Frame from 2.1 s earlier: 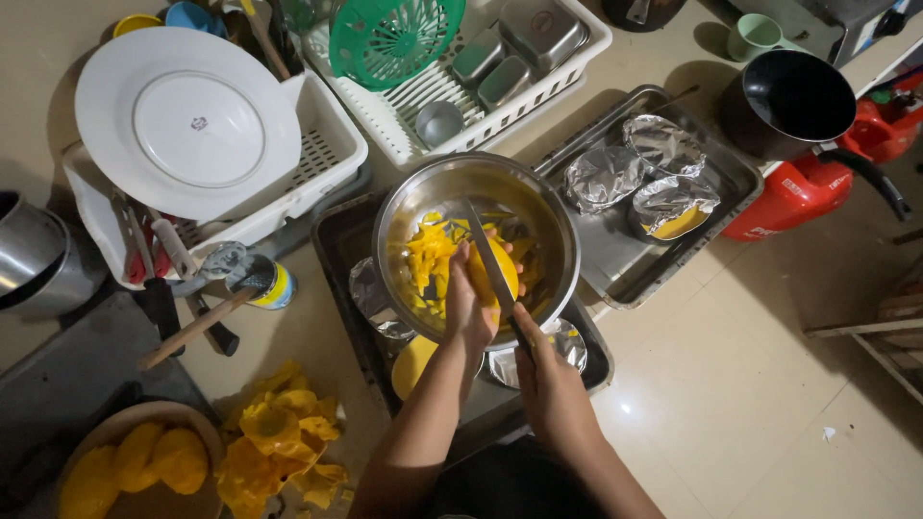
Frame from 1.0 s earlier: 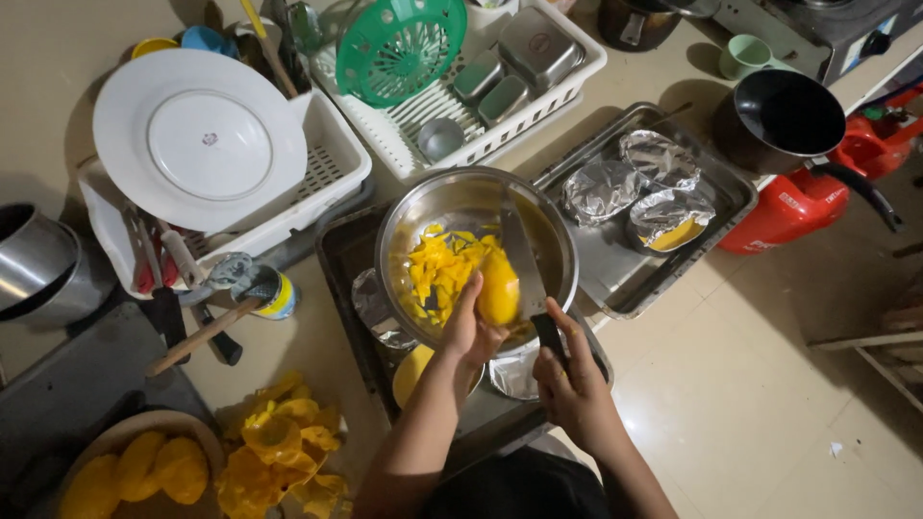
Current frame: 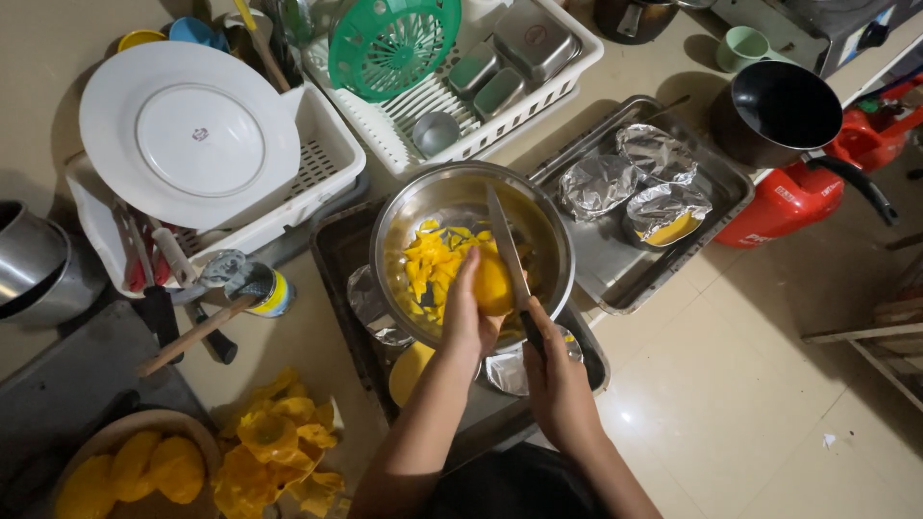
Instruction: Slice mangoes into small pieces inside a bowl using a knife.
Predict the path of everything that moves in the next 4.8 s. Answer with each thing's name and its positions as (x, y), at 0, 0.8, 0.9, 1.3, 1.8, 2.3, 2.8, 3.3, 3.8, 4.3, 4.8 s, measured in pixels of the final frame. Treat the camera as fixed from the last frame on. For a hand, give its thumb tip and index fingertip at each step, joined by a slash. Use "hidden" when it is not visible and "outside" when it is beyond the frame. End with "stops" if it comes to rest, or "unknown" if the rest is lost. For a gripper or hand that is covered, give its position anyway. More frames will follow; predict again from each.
peeled yellow mango: (493, 281) (496, 275) (500, 277) (486, 285) (488, 279) (500, 286) (490, 280) (503, 281) (499, 281) (503, 276) (512, 280)
black-handled kitchen knife: (515, 274) (504, 279) (506, 279) (509, 278) (506, 286) (510, 282) (525, 289) (512, 282) (554, 282) (526, 281) (528, 280)
left hand: (471, 251)/(489, 246) (468, 256)/(483, 246) (473, 255)/(487, 248) (458, 252)/(493, 238) (464, 251)/(494, 232) (471, 258)/(508, 242) (466, 249)/(490, 234) (480, 252)/(509, 239) (475, 258)/(490, 236) (472, 255)/(491, 233) (479, 256)/(503, 238)
right hand: (527, 352)/(534, 302) (517, 356)/(524, 307) (518, 353)/(525, 304) (523, 357)/(531, 305) (521, 366)/(527, 316) (526, 359)/(531, 310) (539, 370)/(548, 318) (526, 369)/(532, 320) (562, 367)/(579, 320) (540, 368)/(548, 319) (538, 370)/(546, 319)

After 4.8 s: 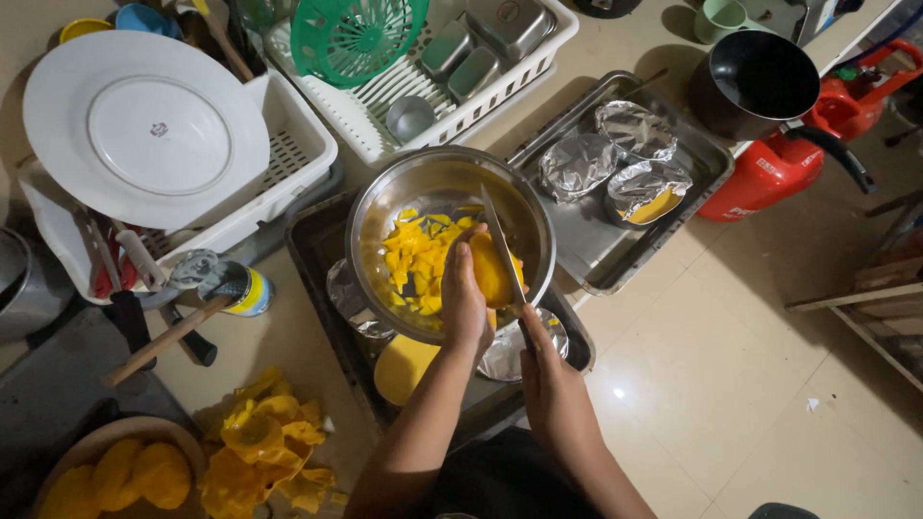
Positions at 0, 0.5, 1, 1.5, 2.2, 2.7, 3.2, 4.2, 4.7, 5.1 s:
peeled yellow mango: (493, 270) (491, 276) (501, 284) (497, 292) (498, 286) (461, 266) (438, 262) (481, 279) (577, 340) (572, 337)
black-handled kitchen knife: (509, 270) (533, 293) (594, 268) (525, 270) (506, 260) (498, 271) (473, 284) (501, 317) (577, 361) (590, 381)
left hand: (459, 247)/(482, 227) (459, 244)/(491, 236) (474, 255)/(505, 244) (469, 260)/(503, 249) (481, 273)/(511, 278) (441, 236)/(485, 242) (413, 234)/(446, 220) (466, 249)/(491, 235) (564, 308)/(594, 309) (557, 308)/(593, 305)
right hand: (523, 360)/(529, 308) (562, 371)/(586, 324) (573, 350)/(586, 324) (504, 328)/(533, 294) (505, 343)/(534, 302) (513, 345)/(522, 302) (507, 356)/(511, 318) (528, 395)/(531, 356) (596, 446)/(606, 406) (606, 463)/(618, 425)

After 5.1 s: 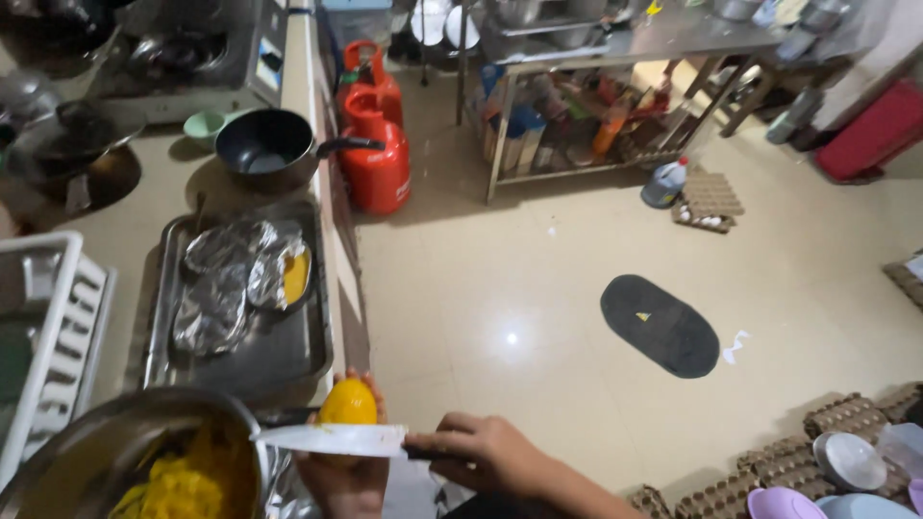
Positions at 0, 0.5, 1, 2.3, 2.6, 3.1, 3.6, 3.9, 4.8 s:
peeled yellow mango: (349, 414) (282, 443) (291, 445) (321, 446) (315, 441) (303, 443) (310, 431) (327, 422) (381, 403)
left hand: (310, 414)/(339, 375) (266, 434)/(276, 417) (275, 435)/(276, 418) (301, 434)/(305, 408) (300, 432)/(304, 408) (290, 430)/(290, 413) (297, 422)/(295, 405) (305, 411)/(316, 385) (355, 388)/(376, 367)
right hand: (438, 469)/(409, 441) (419, 467)/(393, 453) (418, 466)/(395, 459) (421, 465)/(419, 466) (418, 461)/(416, 461) (421, 462)/(416, 464) (422, 457)/(412, 452) (429, 452)/(410, 445) (437, 461)/(414, 432)

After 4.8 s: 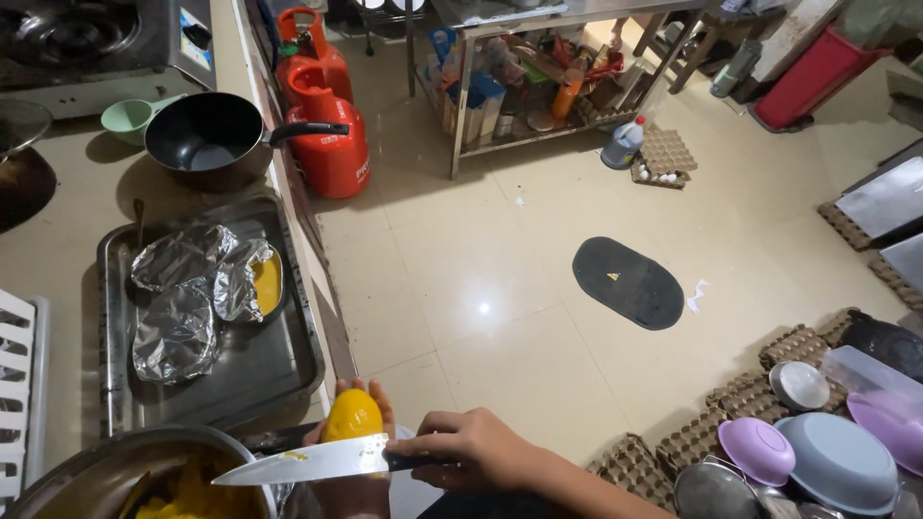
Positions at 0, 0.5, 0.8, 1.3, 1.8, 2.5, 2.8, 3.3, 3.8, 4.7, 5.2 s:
peeled yellow mango: (353, 422) (323, 437) (301, 472) (294, 473) (254, 464) (271, 450) (290, 437) (237, 490) outside outside outside
black-handled kitchen knife: (339, 460) (326, 476) (329, 478) (304, 503) (330, 458) (300, 453) (325, 423) (262, 512) outside outside outside
left hand: (322, 411)/(343, 384) (290, 428)/(309, 398) (247, 489)/(265, 441) (253, 504)/(269, 477) (230, 455)/(241, 438) (253, 422)/(279, 414) (250, 429)/(281, 388) outside/(200, 484) outside outside outside
right hand: (421, 478)/(392, 454) (415, 491)/(385, 464) (414, 492)/(382, 464) (396, 508)/(368, 480) (392, 475)/(351, 461) (386, 467)/(358, 443) (406, 449)/(386, 423) (361, 489)/(326, 470) outside outside outside

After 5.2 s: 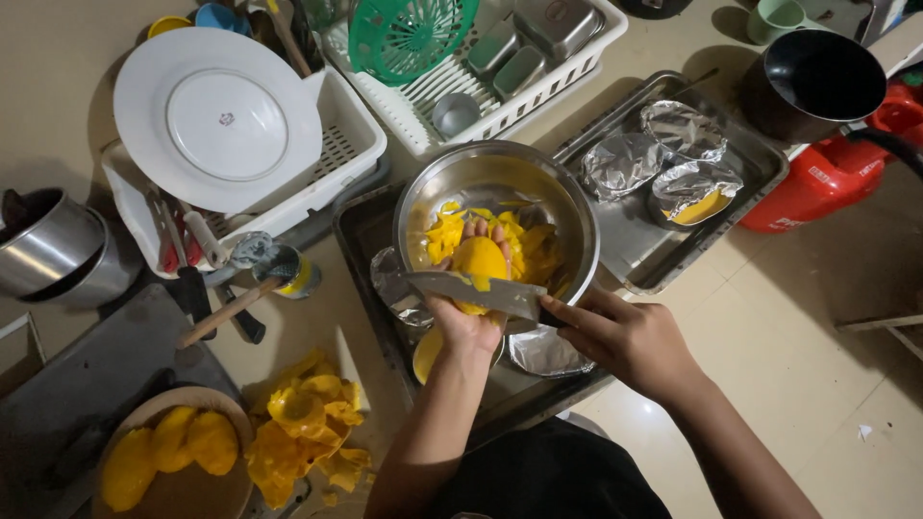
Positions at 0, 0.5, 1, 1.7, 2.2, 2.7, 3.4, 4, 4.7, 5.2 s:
black-handled kitchen knife: (502, 296) (513, 264) (500, 309) (500, 304) (504, 297) (500, 285) (497, 274) (511, 270) (504, 306) (502, 301)
left hand: (440, 256)/(470, 225) (447, 260)/(482, 225) (449, 252)/(477, 222) (450, 255)/(481, 228) (453, 261)/(484, 233) (444, 264)/(486, 237) (448, 267)/(485, 236) (452, 266)/(479, 245) (454, 254)/(482, 226) (452, 254)/(481, 233)
right hand: (565, 337)/(544, 299) (573, 320)/(559, 279) (568, 352)/(545, 311) (565, 342)/(546, 306) (563, 334)/(546, 298) (560, 322)/(544, 289) (553, 310)/(538, 277) (567, 307)/(553, 274) (563, 337)/(546, 306) (560, 333)/(542, 302)

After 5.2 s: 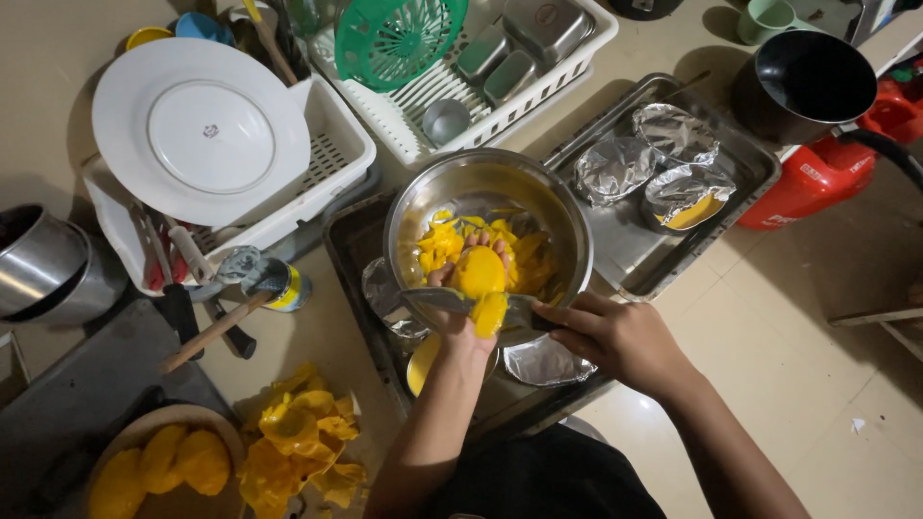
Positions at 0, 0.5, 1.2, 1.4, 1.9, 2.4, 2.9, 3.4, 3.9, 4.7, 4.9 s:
black-handled kitchen knife: (498, 307) (491, 300) (492, 290) (487, 287) (501, 275) (504, 285) (499, 310) (499, 306) (496, 304) (497, 298) (491, 295)
right hand: (556, 338)/(538, 307) (552, 330)/(533, 295) (547, 323)/(530, 290) (546, 318)/(530, 287) (548, 308)/(534, 278) (568, 320)/(552, 289) (566, 343)/(546, 310) (566, 341)/(546, 307) (560, 337)/(539, 303) (556, 327)/(539, 295) (554, 325)/(536, 292)

